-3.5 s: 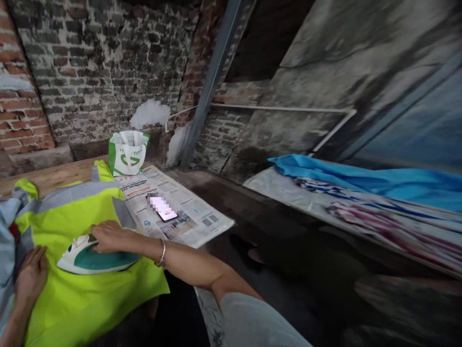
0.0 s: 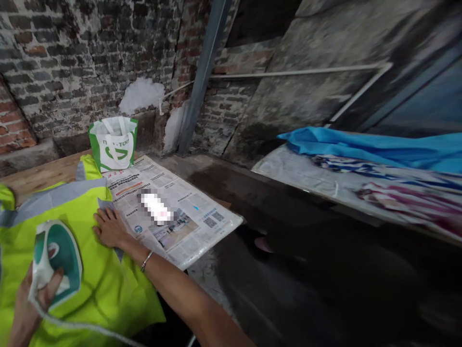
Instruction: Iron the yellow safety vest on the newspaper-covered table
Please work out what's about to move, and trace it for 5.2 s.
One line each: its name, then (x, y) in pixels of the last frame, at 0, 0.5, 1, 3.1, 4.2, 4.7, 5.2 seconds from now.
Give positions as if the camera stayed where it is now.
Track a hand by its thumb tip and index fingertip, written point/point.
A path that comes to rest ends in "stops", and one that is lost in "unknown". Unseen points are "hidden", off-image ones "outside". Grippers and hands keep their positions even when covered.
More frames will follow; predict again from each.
green and white iron: (56, 263) (54, 249) (46, 266) hidden (74, 232) (82, 223) (86, 269)
left hand: (61, 270)/(53, 263) (60, 253)/(53, 252) (48, 272)/(46, 265) unknown
right hand: (93, 228)/(94, 215) (94, 228)/(95, 215) (95, 230)/(95, 217) (99, 229)/(96, 219) (112, 233)/(107, 224) stops

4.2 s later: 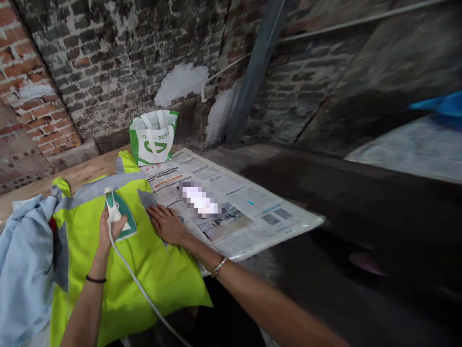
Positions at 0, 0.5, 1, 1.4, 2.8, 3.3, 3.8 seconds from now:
green and white iron: (119, 213) (125, 206) (131, 243) (108, 218) hidden (104, 210) (122, 262)
left hand: (124, 216)/(119, 209) (130, 207)/(124, 200) (130, 253)/(125, 233) (112, 220)/(106, 213) unknown

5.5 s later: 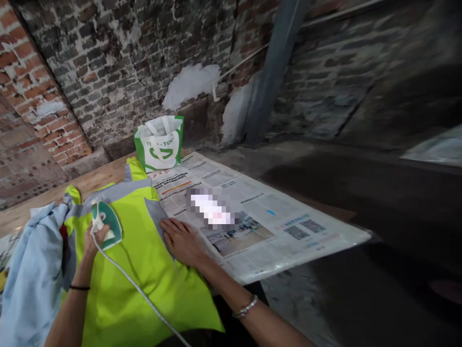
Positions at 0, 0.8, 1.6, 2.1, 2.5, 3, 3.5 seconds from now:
green and white iron: (105, 225) (96, 280) (127, 229) (130, 259) (124, 251) (123, 235) (133, 228)
left hand: (106, 226)/(103, 221) (98, 292)/(92, 277) (132, 233)/(126, 223) (132, 275)/(128, 253) (127, 259)/(122, 245) (131, 240)/(124, 229) (138, 232)/(132, 223)

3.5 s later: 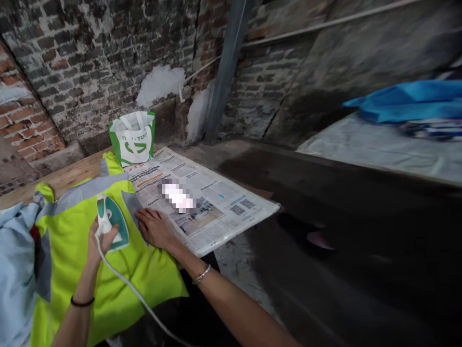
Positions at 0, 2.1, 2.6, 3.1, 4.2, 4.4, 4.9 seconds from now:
green and white iron: (111, 223) hidden (86, 263) (93, 219) (98, 260) (99, 272) (76, 228)

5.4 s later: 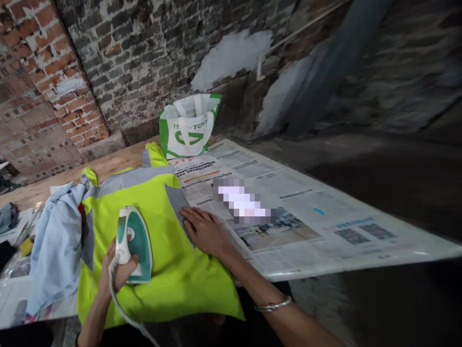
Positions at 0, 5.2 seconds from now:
green and white iron: (132, 245) (133, 225)
left hand: (133, 254)/(131, 237) (141, 231)/(137, 231)
right hand: (187, 221)/(178, 212) (166, 211)/(161, 202)

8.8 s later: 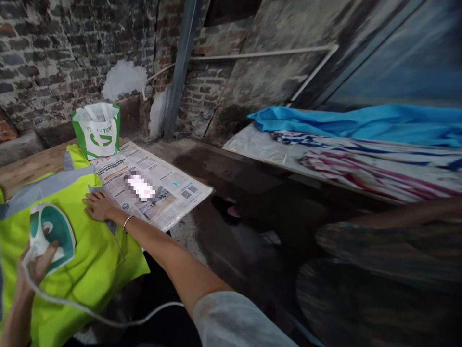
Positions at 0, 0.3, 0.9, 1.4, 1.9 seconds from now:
green and white iron: hidden (48, 263) (44, 237) (48, 240) (56, 238)

